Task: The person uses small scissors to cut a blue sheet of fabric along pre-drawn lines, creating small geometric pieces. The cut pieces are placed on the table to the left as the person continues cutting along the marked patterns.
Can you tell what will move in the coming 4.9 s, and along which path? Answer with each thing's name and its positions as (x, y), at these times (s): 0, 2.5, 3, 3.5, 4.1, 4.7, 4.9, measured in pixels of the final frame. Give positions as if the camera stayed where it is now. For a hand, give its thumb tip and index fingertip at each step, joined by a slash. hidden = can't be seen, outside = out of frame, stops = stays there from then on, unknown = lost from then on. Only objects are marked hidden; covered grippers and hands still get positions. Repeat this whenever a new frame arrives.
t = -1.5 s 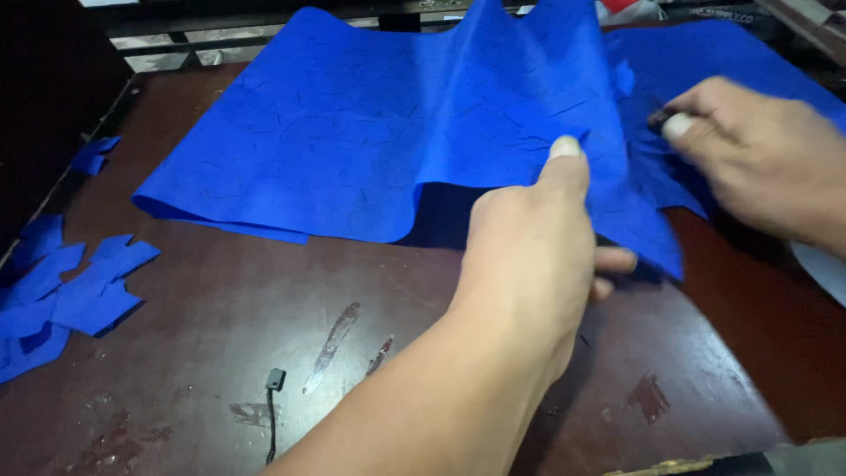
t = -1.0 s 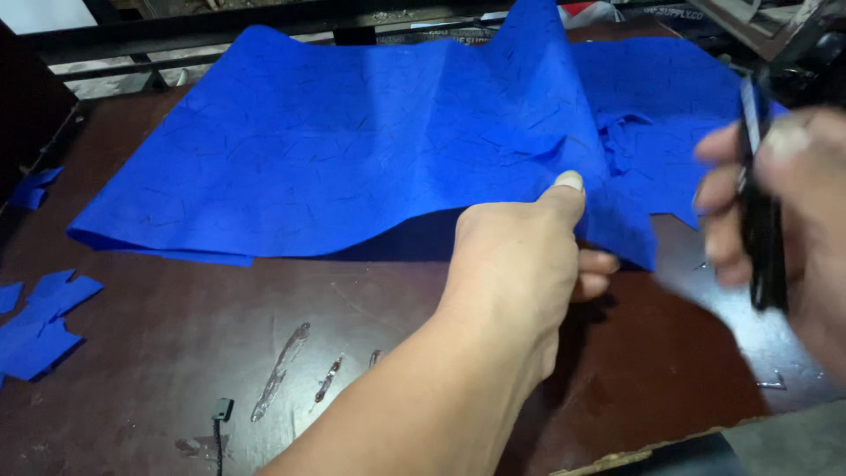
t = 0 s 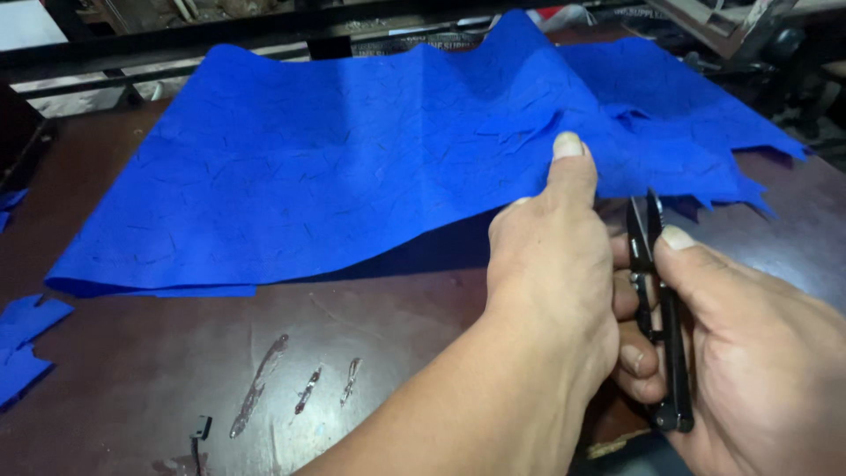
large blue fabric sheet: (410, 139) (425, 160) (427, 165) stops
black thread snips: (660, 311) hidden (683, 263) (685, 262) (689, 255) stops
left hand: (566, 131)/(593, 204) (600, 141)/(675, 217) (599, 149)/(673, 215) (599, 151)/(660, 230) (603, 154)/(666, 243) stops

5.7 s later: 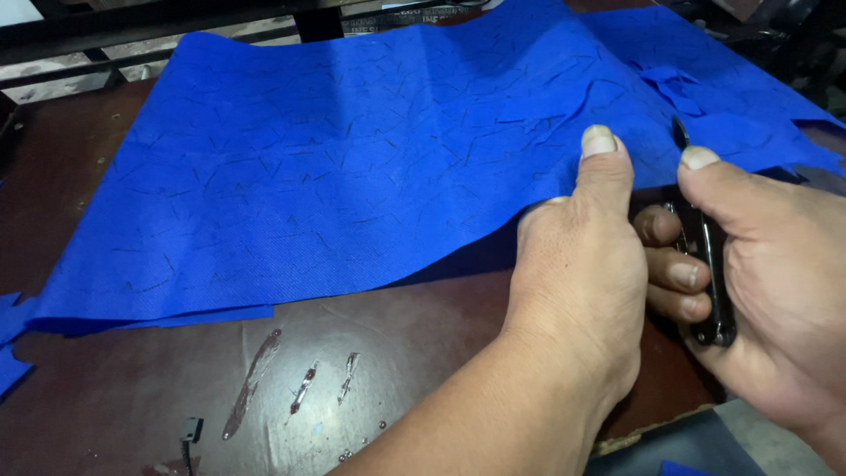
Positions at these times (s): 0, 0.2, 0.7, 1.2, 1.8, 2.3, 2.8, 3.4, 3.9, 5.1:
large blue fabric sheet: (423, 145) (420, 143) (417, 147) (405, 157) (431, 238) stops
black thread snips: (701, 235) (699, 235) (694, 240) (706, 268) (637, 236) (677, 154) (734, 189) (537, 224) (559, 195) (536, 216)
small blue fabric piece: hidden hidden hidden (730, 153) (612, 90) (431, 138) (429, 128) (432, 135) (473, 182) (403, 137)
left hand: (597, 129)/(675, 228) (599, 131)/(671, 229) (596, 131)/(669, 229) (553, 153)/(634, 245) (607, 99)/(561, 100) (420, 138)/(407, 156) (418, 146)/(398, 133) (407, 134)/(394, 142) (461, 175)/(429, 172) (419, 133)/(381, 160)
right hand: (683, 155)/(669, 203) (676, 152)/(681, 191) (665, 164)/(673, 202) (671, 181)/(630, 216) (563, 152)/(590, 240) (658, 86)/(620, 136) (720, 124)/(657, 155) (505, 158)/(468, 190) (498, 167)/(502, 166) (513, 164)/(473, 178)

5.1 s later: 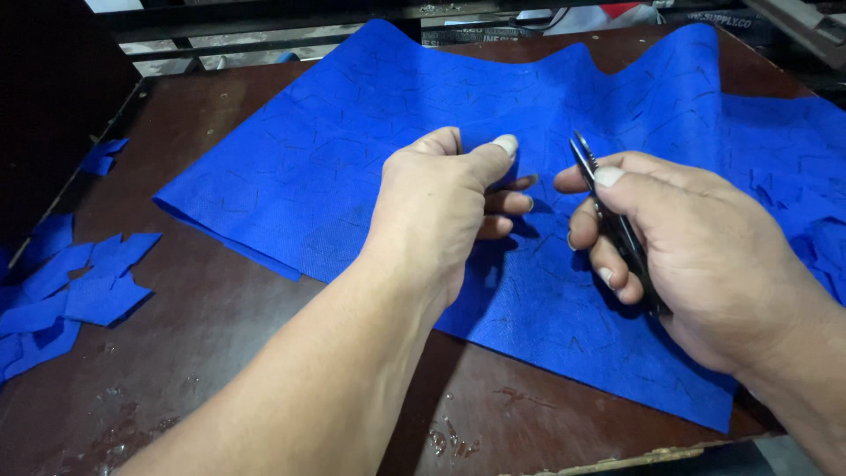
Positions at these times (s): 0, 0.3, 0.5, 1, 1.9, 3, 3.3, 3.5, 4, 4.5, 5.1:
small blue fabric piece: (502, 139) (523, 135) (537, 122) (524, 133) (541, 137) (542, 140) (544, 143) (544, 142) (543, 141) (534, 143) (550, 144)
left hand: (517, 137)/(479, 157) (529, 135)/(511, 143) (552, 133)/(520, 129) (545, 140)/(479, 136) (561, 149)/(521, 144) (571, 155)/(546, 171) (574, 157)/(539, 163) (572, 159)/(541, 171) (570, 157)/(531, 168) (563, 151)/(534, 162) (574, 161)/(530, 146)
right hand: (603, 176)/(557, 185) (603, 166)/(557, 187) (605, 166)/(579, 214) (604, 165)/(560, 189) (605, 164)/(567, 192) (601, 170)/(569, 196) (602, 173)/(591, 215) (604, 174)/(592, 214) (600, 180)/(579, 198) (614, 161)/(575, 187) (610, 172)/(596, 226)

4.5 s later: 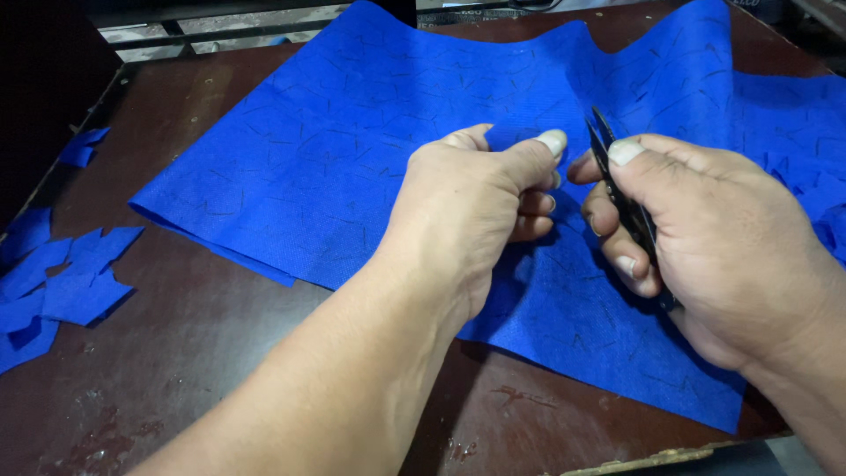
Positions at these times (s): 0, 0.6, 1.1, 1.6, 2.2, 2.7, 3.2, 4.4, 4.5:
black thread snips: (631, 209) (627, 214) (642, 203) (675, 186) (621, 221) (612, 223) (612, 225) (619, 221) (624, 220)
small blue fabric piece: (533, 126) (550, 127) (545, 127) (583, 151) (518, 115) (527, 121) (535, 123) (513, 119) (510, 117)
left hand: (564, 135)/(533, 146) (576, 144)/(529, 130) (572, 147)/(533, 144) (569, 146)/(527, 178) (510, 113)/(496, 144) (529, 127)/(501, 150) (536, 130)/(504, 153) (526, 142)/(484, 146) (527, 148)/(484, 155)
right hand: (619, 144)/(576, 173) (614, 156)/(599, 215) (635, 137)/(598, 157) (611, 169)/(633, 152) (607, 151)/(545, 177) (591, 153)/(547, 198) (591, 155)/(553, 201) (601, 150)/(553, 197) (607, 149)/(556, 194)

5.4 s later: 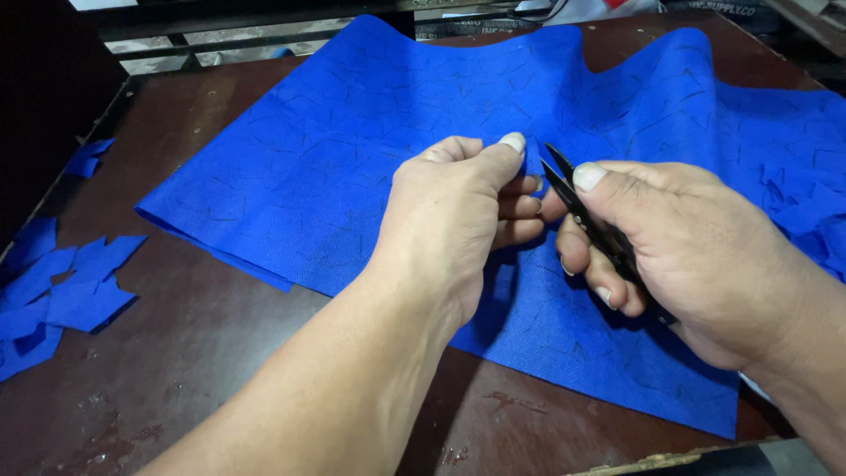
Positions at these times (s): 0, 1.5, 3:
small blue fabric piece: (522, 135) (543, 139) (544, 157)
left hand: (519, 135)/(505, 162) (542, 171)/(512, 179) (524, 135)/(507, 159)
right hand: (581, 172)/(557, 235) (581, 169)/(581, 234) (564, 181)/(542, 232)

